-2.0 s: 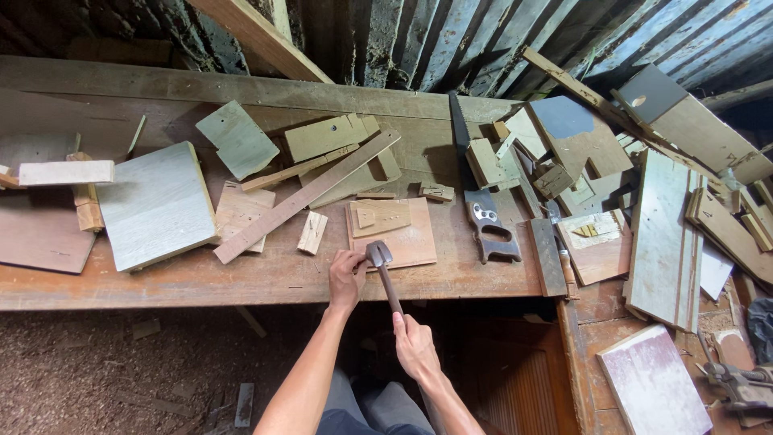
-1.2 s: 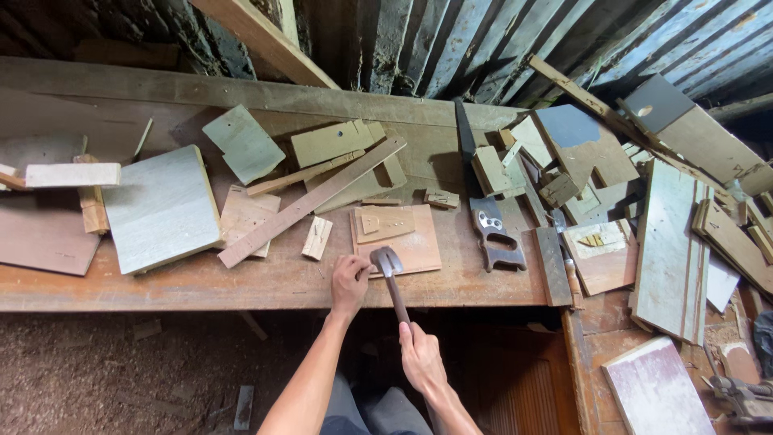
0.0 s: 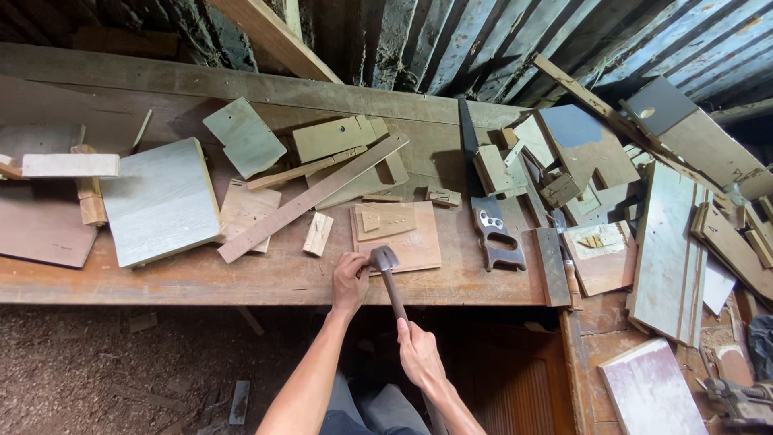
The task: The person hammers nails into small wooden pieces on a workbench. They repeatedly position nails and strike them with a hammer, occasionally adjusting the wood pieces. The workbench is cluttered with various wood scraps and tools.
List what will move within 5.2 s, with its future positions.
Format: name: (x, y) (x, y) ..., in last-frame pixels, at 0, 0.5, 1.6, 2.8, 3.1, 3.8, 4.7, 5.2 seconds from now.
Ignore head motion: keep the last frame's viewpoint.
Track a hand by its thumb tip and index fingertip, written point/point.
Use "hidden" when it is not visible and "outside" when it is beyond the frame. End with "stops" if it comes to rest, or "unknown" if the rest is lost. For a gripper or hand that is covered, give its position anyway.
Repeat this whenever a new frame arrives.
left hand: (368, 267)/(367, 260) (370, 265)/(369, 262) (362, 264)/(349, 258) (364, 275)/(353, 262) stops

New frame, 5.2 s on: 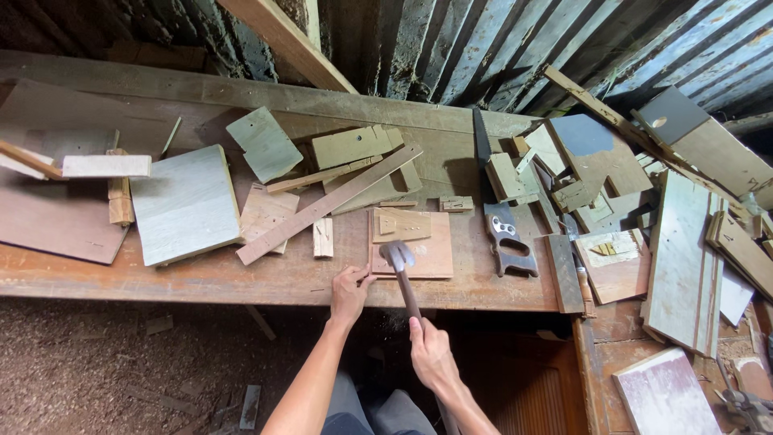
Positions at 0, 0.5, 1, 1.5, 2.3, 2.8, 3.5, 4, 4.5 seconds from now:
claw hammer with wooden handle: (408, 295) (406, 293) (408, 297) (409, 290) (412, 297) (410, 289) (412, 291) (409, 292) (421, 305)
right hand: (414, 318)/(415, 340) (413, 311)/(418, 337) (414, 314)/(414, 340) (418, 312)/(418, 340) (423, 315)/(427, 345) (417, 310)/(420, 336) (416, 310)/(418, 336) (416, 310)/(419, 338) (427, 329)/(426, 356)

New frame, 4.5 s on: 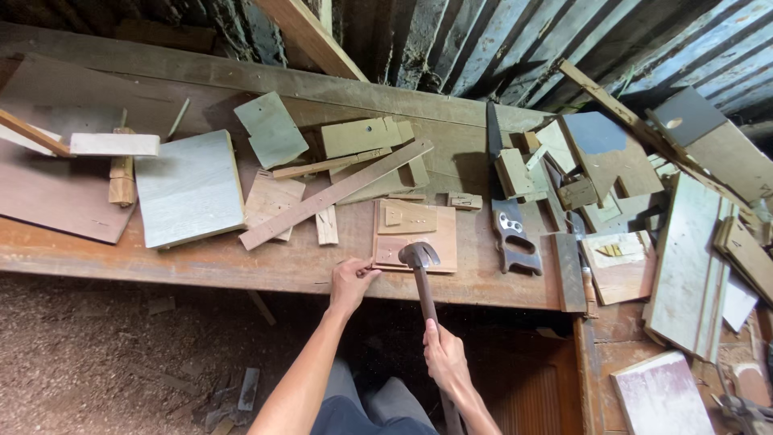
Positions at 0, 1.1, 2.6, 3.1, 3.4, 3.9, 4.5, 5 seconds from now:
claw hammer with wooden handle: (425, 298) (425, 305) (460, 257) (464, 253) (439, 286) (422, 292) (416, 290) (425, 288)
square wooden board with small wood pieces attached: (415, 236) (418, 241) (416, 242) (422, 236) (426, 235) (426, 235) (430, 247) (434, 248)
left hand: (378, 274)/(373, 261) (410, 282)/(381, 227) (463, 282)/(464, 277) (464, 305)/(473, 278) (383, 266)/(373, 271) (399, 257)/(389, 268) (396, 258)/(389, 262) (397, 259)/(392, 259)
right hand: (431, 322)/(428, 349) (427, 331)/(412, 354) (464, 275)/(451, 296) (466, 270)/(452, 292) (443, 304)/(435, 328) (423, 310)/(412, 335) (417, 308)/(409, 337) (425, 306)/(416, 334)

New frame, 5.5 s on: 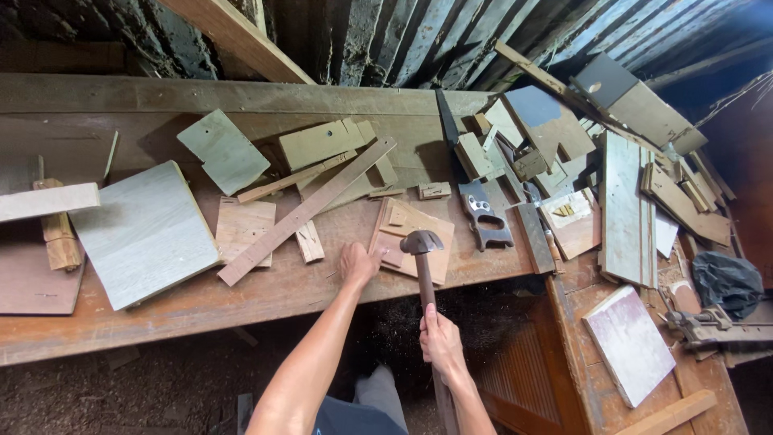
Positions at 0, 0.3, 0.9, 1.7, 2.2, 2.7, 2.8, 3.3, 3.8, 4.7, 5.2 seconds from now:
claw hammer with wooden handle: (426, 286) (439, 272) (440, 260) (441, 275) (430, 274) (416, 290) (410, 285) (411, 290) (408, 288) (420, 300) (420, 296)
square wooden board with small wood pieces attached: (411, 240) (420, 233) (392, 230) (421, 236) (415, 237) (417, 242) (416, 240) (416, 243) stops
left hand: (385, 251)/(367, 261) (387, 237)/(384, 244) (351, 248)/(351, 242) (383, 242)/(382, 239) (379, 257)/(367, 254) (378, 255)/(368, 251) (375, 252)/(369, 249) (376, 254)/(368, 252) (376, 255)/(373, 257) (383, 263)/(374, 260) (384, 264)/(372, 269)
right hand: (431, 308)/(423, 332) (442, 287)/(432, 311) (445, 274)/(431, 297) (443, 290)/(433, 313) (436, 291)/(427, 316) (419, 304)/(412, 329) (416, 306)/(411, 333) (416, 306)/(413, 333) (412, 306)/(409, 331) (425, 317)/(417, 344) (422, 316)/(415, 341)

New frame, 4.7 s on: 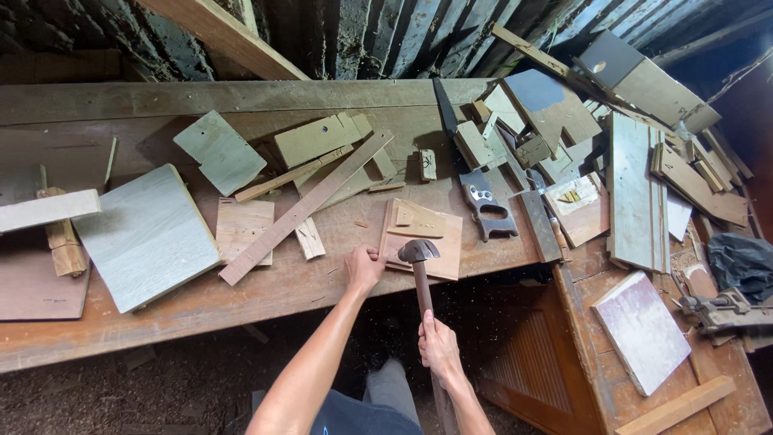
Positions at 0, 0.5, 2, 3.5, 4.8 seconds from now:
right hand: (429, 310)/(422, 337) (426, 308)/(419, 334) (418, 306)/(412, 331) (413, 308)/(406, 331) (418, 312)/(410, 336)

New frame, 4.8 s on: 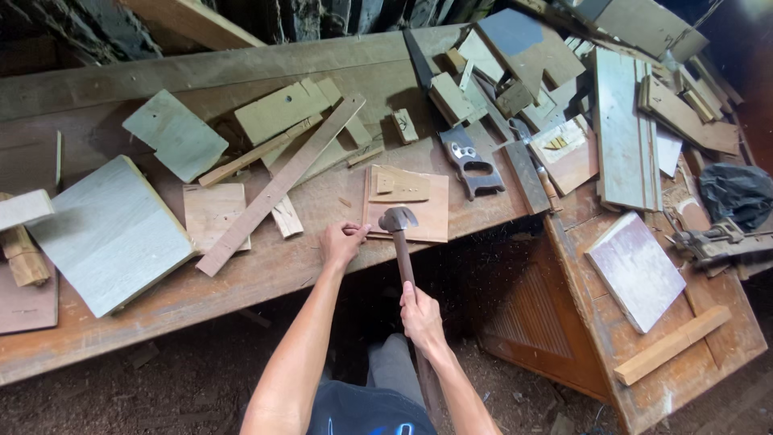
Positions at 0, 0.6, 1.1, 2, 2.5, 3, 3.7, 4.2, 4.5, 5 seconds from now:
claw hammer with wooden handle: (405, 265) (406, 265) (407, 267) (393, 277) (414, 243) (487, 255) (497, 241) (452, 242) (441, 250) (444, 260)
left hand: (369, 229)/(361, 234) (369, 231)/(361, 236) (370, 232)/(361, 236) (322, 254)/(326, 277) (361, 261)/(363, 283) (343, 282)/(352, 304) (306, 262)/(328, 274) (330, 228)/(331, 235) (346, 228)/(345, 233) (347, 241)/(344, 251)
right hand: (410, 286)/(404, 311) (405, 283)/(403, 306) (410, 285)/(410, 311) (388, 300)/(397, 305) (405, 266)/(420, 277) (487, 273)/(496, 283) (494, 260)/(501, 273) (448, 266)/(455, 281) (431, 269)/(436, 281) (438, 279)/(443, 295)

